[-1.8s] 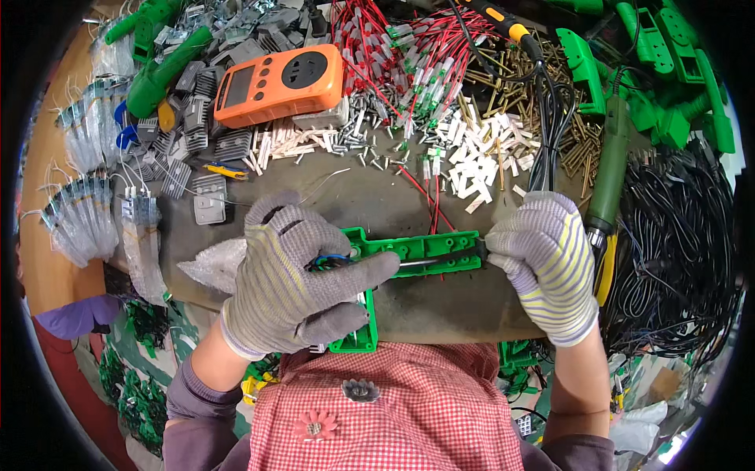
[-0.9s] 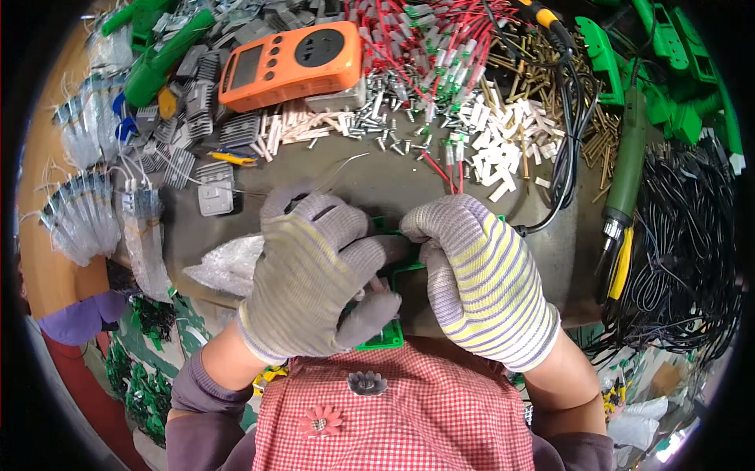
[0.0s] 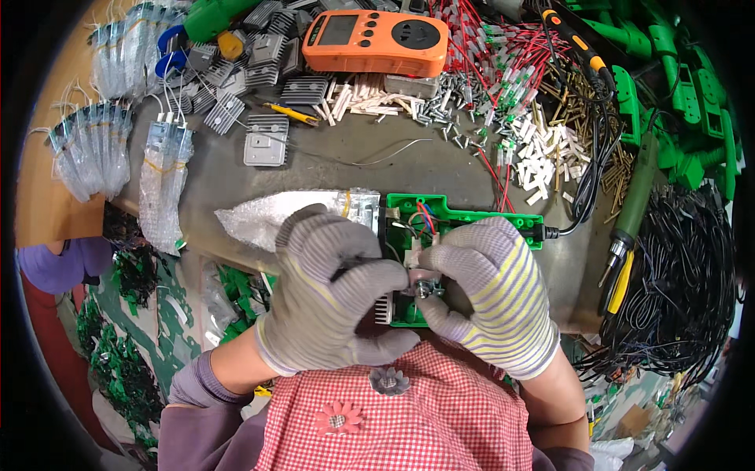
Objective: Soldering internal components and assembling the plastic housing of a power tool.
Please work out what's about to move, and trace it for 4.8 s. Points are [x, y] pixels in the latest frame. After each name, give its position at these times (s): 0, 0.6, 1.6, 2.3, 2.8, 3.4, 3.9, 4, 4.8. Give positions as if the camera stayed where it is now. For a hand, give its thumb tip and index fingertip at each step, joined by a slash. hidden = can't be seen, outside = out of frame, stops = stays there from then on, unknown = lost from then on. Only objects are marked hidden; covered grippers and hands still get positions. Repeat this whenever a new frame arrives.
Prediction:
left hand: [395, 328]/[393, 276] [406, 333]/[400, 307] [381, 307]/[399, 287] [399, 337]/[399, 299] [389, 337]/[409, 304] [401, 341]/[415, 297] [403, 324]/[413, 282] [402, 325]/[410, 282] [400, 322]/[416, 292]
right hand: [432, 304]/[426, 256] [446, 295]/[441, 256] [430, 313]/[426, 294] [428, 298]/[421, 246] [432, 305]/[419, 248] [430, 311]/[413, 238] [461, 312]/[440, 246] [432, 262]/[426, 214] [420, 245]/[422, 227]

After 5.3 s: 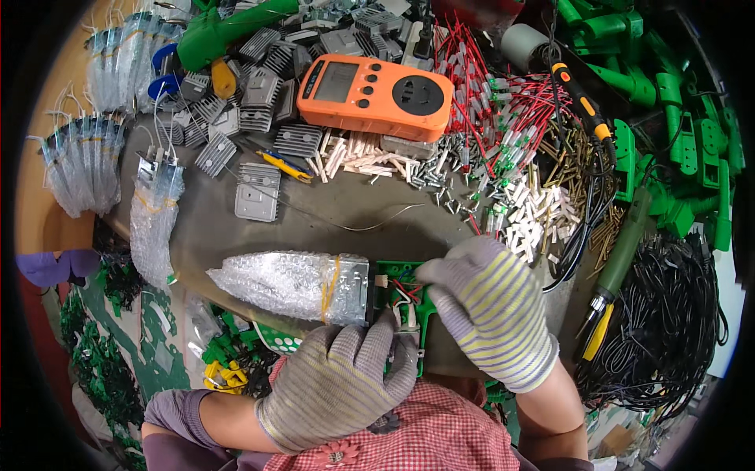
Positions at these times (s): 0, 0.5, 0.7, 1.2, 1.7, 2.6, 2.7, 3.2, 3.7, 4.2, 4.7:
green tool housing with wrapped heating plate: [389, 294] [393, 285] [383, 288] [395, 287] [382, 289] [356, 317] [359, 325] [349, 324] [376, 304] [368, 295] [381, 308]
metal thermostat with finned heat sink: [401, 347] [399, 341] [380, 342] [400, 335] [393, 334] [376, 357] [376, 357] hidden hidden hidden hidden
green plastic housing cover: hidden hidden hidden [675, 148] [714, 254] [414, 315] [408, 322] [387, 333] [416, 311] [402, 307] [413, 318]
left hand: [382, 368]/[401, 346] [392, 344]/[397, 330] [384, 347]/[390, 332] [385, 353]/[397, 332] [383, 356]/[389, 335] [359, 377]/[363, 298] [369, 353]/[392, 252] [373, 360]/[383, 237] [384, 377]/[435, 276] [376, 371]/[427, 284] [382, 397]/[434, 272]
right hand: [437, 293]/[432, 272] [424, 303]/[413, 285] [464, 290]/[458, 275] [623, 152]/[626, 126] [700, 226]/[708, 180] [463, 304]/[455, 258] [459, 313]/[458, 256] [380, 339]/[403, 248] [479, 359]/[450, 348] [458, 390]/[407, 360] [437, 288]/[452, 261]

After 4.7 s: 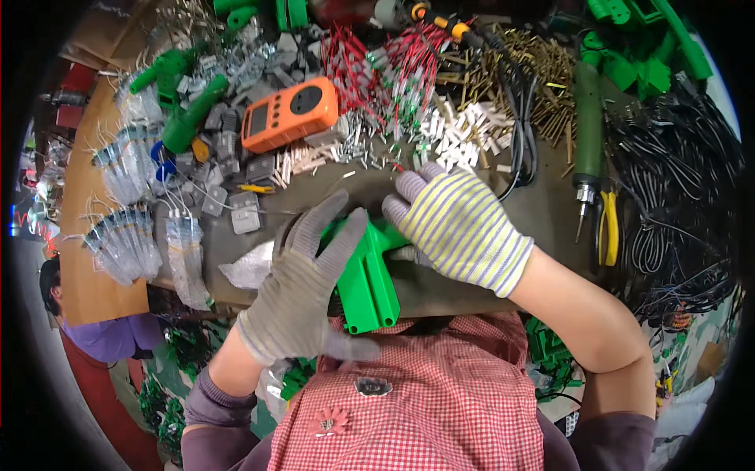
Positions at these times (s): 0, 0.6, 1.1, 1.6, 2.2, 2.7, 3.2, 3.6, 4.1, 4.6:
green tool housing with wrapped heating plate: [330, 257] [331, 237] [310, 251] stops
short silver screw: hidden hidden hidden hidden [400, 146] [451, 223] [449, 225] hidden hidden hidden
short silver screw: hidden hidden hidden hidden hidden hidden [500, 233] [391, 325] hidden hidden
short silver screw: hidden hidden hidden hidden hidden hidden hidden hidden [345, 272] [368, 325]
left hand: [375, 348]/[364, 216] [371, 236]/[319, 115] [346, 169]/[355, 148] [353, 173]/[352, 162] [340, 224]/[352, 202] [366, 158]/[366, 157] [369, 162]/[366, 160] [370, 163]/[369, 160] [338, 276]/[329, 266] [357, 338]/[352, 328]
right hand: [401, 238]/[403, 209] [400, 240]/[401, 210] [416, 163]/[416, 144] [402, 149]/[402, 149] [423, 155]/[421, 145] [469, 241]/[465, 231] [482, 240]/[492, 229] [394, 339]/[404, 323] [503, 146]/[497, 126] [490, 100]/[480, 92]

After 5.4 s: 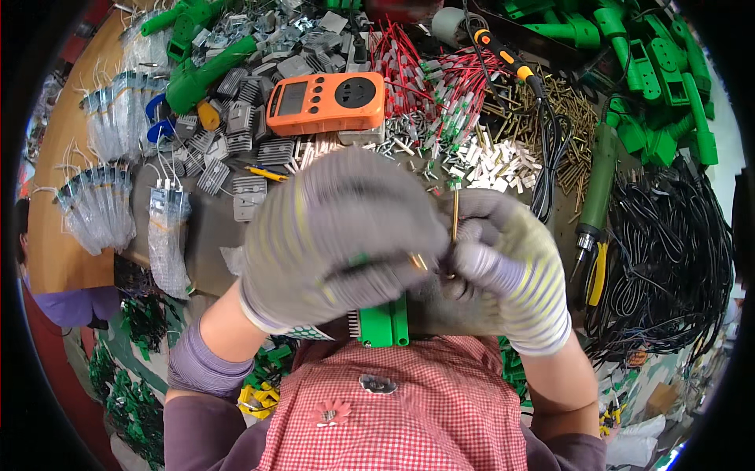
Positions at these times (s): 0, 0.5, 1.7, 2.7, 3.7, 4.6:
green plastic housing cover: [382, 316] [382, 316] [382, 316] [382, 316] [377, 334] [390, 337]
dark green electric screwdriver: [598, 186] [598, 186] [611, 173] [644, 263] [657, 250] [624, 223]
long brass screw: [455, 215] [408, 277] hidden hidden hidden hidden
long brass screw: [418, 260] [441, 230] hidden hidden hidden hidden
left hand: [415, 272]/[425, 259] [428, 241]/[443, 224] [469, 246]/[480, 234] [457, 202]/[451, 190] [458, 280]/[472, 229] [455, 271]/[442, 247]
right hand: [460, 238]/[445, 215] [438, 294]/[431, 273] [602, 176]/[626, 155] [644, 300]/[623, 189] [652, 313]/[632, 128] [543, 246]/[551, 151]

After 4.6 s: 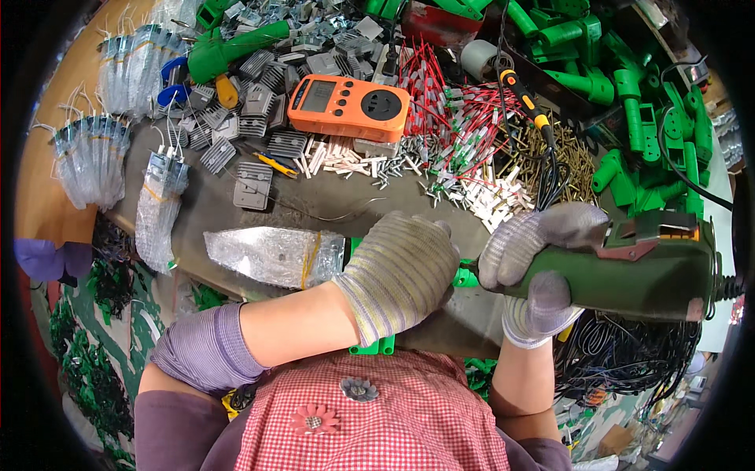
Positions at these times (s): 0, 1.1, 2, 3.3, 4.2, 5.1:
green tool housing with wrapped heating plate: [344, 260] [348, 253] [353, 248] [311, 297] [333, 289] [350, 283]
green plastic housing cover: [375, 344] [400, 306] [411, 319] [385, 300] [399, 300] [400, 296]
dark green electric screwdriver: [608, 271] [580, 438] [493, 422] [529, 331] [461, 241] [595, 254]
left hand: [438, 291]/[429, 266] [460, 256]/[448, 232] [466, 245]/[449, 237] [359, 308]/[398, 247] [363, 326]/[397, 254] [356, 320]/[372, 241]
right hand: [536, 280]/[554, 199] outside/[562, 379] [427, 428]/[447, 345] [516, 465]/[552, 124] [405, 349]/[419, 153] [563, 190]/[552, 148]

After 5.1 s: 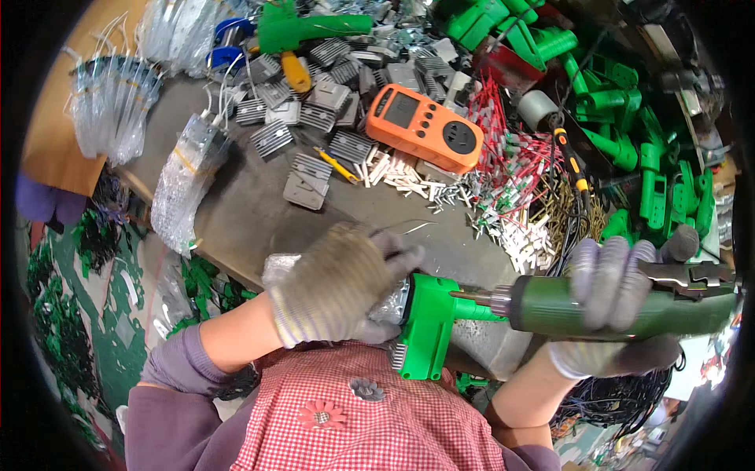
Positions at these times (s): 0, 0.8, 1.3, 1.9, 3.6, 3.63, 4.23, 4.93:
dark green electric screwdriver: [608, 304] [548, 301] [545, 295] [546, 293] [536, 332] stops
left hand: [384, 331]/[413, 258] [373, 327]/[381, 261] [371, 335]/[388, 270] [370, 334]/[397, 264] [388, 332]/[415, 249] stops
right hand: [591, 248]/[596, 217] [612, 297]/[591, 275] [603, 284]/[592, 272] [604, 282]/[594, 266] [594, 326]/[581, 325] [593, 326]/[579, 325] [594, 330]/[581, 328] [590, 330]/[576, 334]

